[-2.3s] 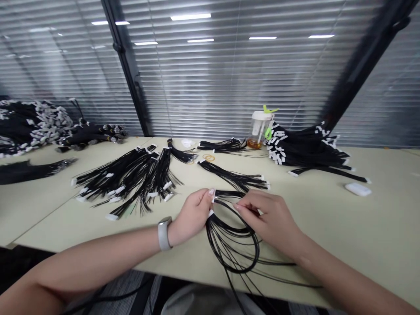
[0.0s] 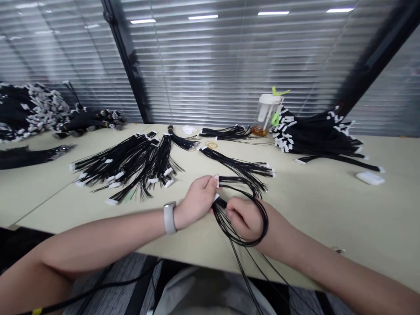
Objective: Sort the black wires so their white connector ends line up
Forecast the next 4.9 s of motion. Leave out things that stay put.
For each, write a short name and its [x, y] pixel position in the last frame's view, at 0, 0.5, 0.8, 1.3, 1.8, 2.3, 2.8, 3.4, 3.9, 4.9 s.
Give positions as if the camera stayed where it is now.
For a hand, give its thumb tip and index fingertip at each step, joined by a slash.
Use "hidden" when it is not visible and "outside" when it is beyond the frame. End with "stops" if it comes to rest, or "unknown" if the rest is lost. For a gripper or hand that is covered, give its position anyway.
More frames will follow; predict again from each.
looped black wire bundle with white connectors: [239, 210] [240, 216] [238, 219] [238, 221] [238, 222] [239, 224] [231, 207] [235, 206] [236, 207] [235, 221]
left hand: [223, 175]/[216, 193] [223, 178]/[217, 197] [223, 180]/[216, 198] [223, 181]/[216, 199] [224, 183]/[217, 200] [226, 183]/[217, 199] [216, 173]/[215, 188] [216, 173]/[214, 189] [217, 173]/[213, 191] [222, 179]/[216, 197]
right hand: [235, 215]/[234, 222] [291, 160]/[288, 141] [244, 191]/[245, 198] [241, 192]/[246, 204] [240, 191]/[245, 205] [237, 194]/[239, 200] [238, 215]/[260, 230] [229, 214]/[230, 225] [282, 164]/[274, 157] [241, 194]/[242, 203]

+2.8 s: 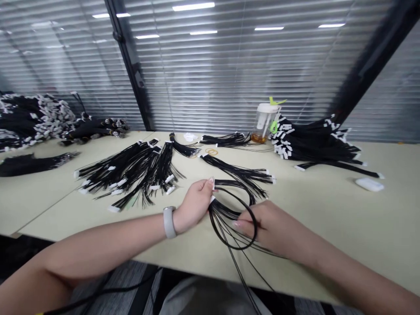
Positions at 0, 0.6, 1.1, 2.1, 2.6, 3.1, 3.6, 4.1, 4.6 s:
looped black wire bundle with white connectors: [232, 214] [236, 212] [237, 213] [236, 227] [237, 228] [236, 229] [235, 220] stops
left hand: [217, 179]/[216, 195] [217, 179]/[216, 196] [219, 180]/[214, 197] [223, 186]/[217, 204] [224, 186]/[218, 204] [224, 186]/[217, 204] [220, 181]/[215, 201] stops
right hand: [239, 222]/[261, 237] [230, 220]/[232, 232] [281, 171]/[273, 164] [242, 201]/[243, 210] [241, 203]/[238, 211] [240, 206]/[246, 203] [230, 228]/[247, 242] [238, 225]/[250, 239] [230, 229]/[242, 243]

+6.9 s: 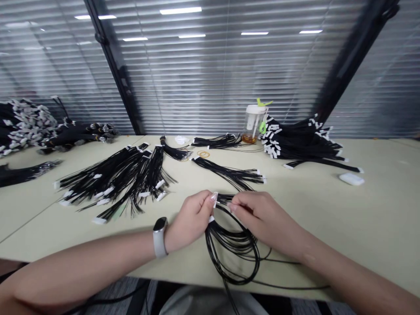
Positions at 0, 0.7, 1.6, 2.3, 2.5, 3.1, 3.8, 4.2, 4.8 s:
looped black wire bundle with white connectors: [232, 238] [233, 241] [223, 214] [223, 207] [221, 203] [217, 191] [230, 204] [221, 199] [225, 218]
left hand: [216, 195]/[211, 213] [218, 199]/[212, 216] [205, 180]/[204, 196] [203, 176]/[205, 192] [200, 174]/[202, 189] [190, 167]/[195, 184] [198, 175]/[202, 196] [195, 171]/[199, 188] [205, 179]/[203, 200]
right hand: [232, 204]/[239, 218] [230, 205]/[235, 218] [237, 231]/[243, 246] [266, 182]/[264, 155] [267, 186]/[255, 173] [303, 274]/[310, 300] [220, 226]/[222, 234] [265, 176]/[258, 169] [242, 189]/[241, 195]

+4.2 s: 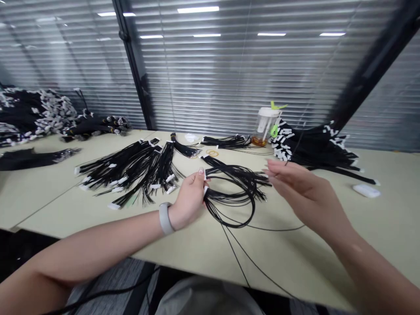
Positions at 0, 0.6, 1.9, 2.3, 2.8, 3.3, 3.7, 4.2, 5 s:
looped black wire bundle with white connectors: [230, 197] [233, 216] [235, 230] [233, 215] [232, 211] [234, 211] [240, 224] [238, 230] [237, 236]
left hand: [206, 168]/[208, 185] [216, 177]/[212, 197] [225, 186]/[218, 206] [218, 178]/[214, 197] [216, 177]/[214, 194] [216, 178]/[215, 195] [222, 184]/[217, 204] [224, 189]/[219, 208] [226, 194]/[220, 212]
right hand: [277, 178]/[270, 172] [253, 189]/[251, 195] [240, 209]/[240, 202] [234, 240]/[243, 253] [234, 244]/[245, 253] [270, 205]/[267, 211] [280, 183]/[275, 162] [244, 203]/[248, 215] [238, 207]/[241, 218]

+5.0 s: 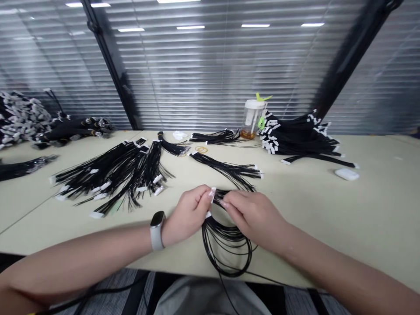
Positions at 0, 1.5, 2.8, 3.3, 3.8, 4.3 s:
looped black wire bundle with white connectors: [227, 232] [217, 191] [223, 226] [224, 228] [225, 237] [225, 239]
left hand: [214, 191]/[209, 210] [191, 166]/[195, 178] [207, 182]/[205, 203] [210, 186]/[206, 207] [214, 193]/[208, 212] [215, 195]/[209, 213]
right hand: [227, 203]/[230, 213] [221, 301]/[209, 292] [235, 201]/[239, 214] [232, 203]/[228, 207] [228, 207]/[228, 215] [227, 209]/[227, 215]

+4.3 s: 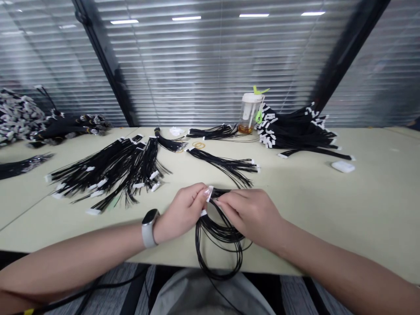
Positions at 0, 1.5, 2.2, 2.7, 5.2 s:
looped black wire bundle with white connectors: [220, 232] [212, 188] [222, 215] [222, 217] [314, 281]
left hand: [210, 189]/[205, 208] [191, 164]/[195, 178] [204, 183]/[200, 200] [205, 183]/[201, 201] [211, 299]/[206, 299]
right hand: [222, 203]/[222, 208] [271, 157]/[265, 142] [227, 192]/[231, 202] [227, 192]/[230, 202] unknown

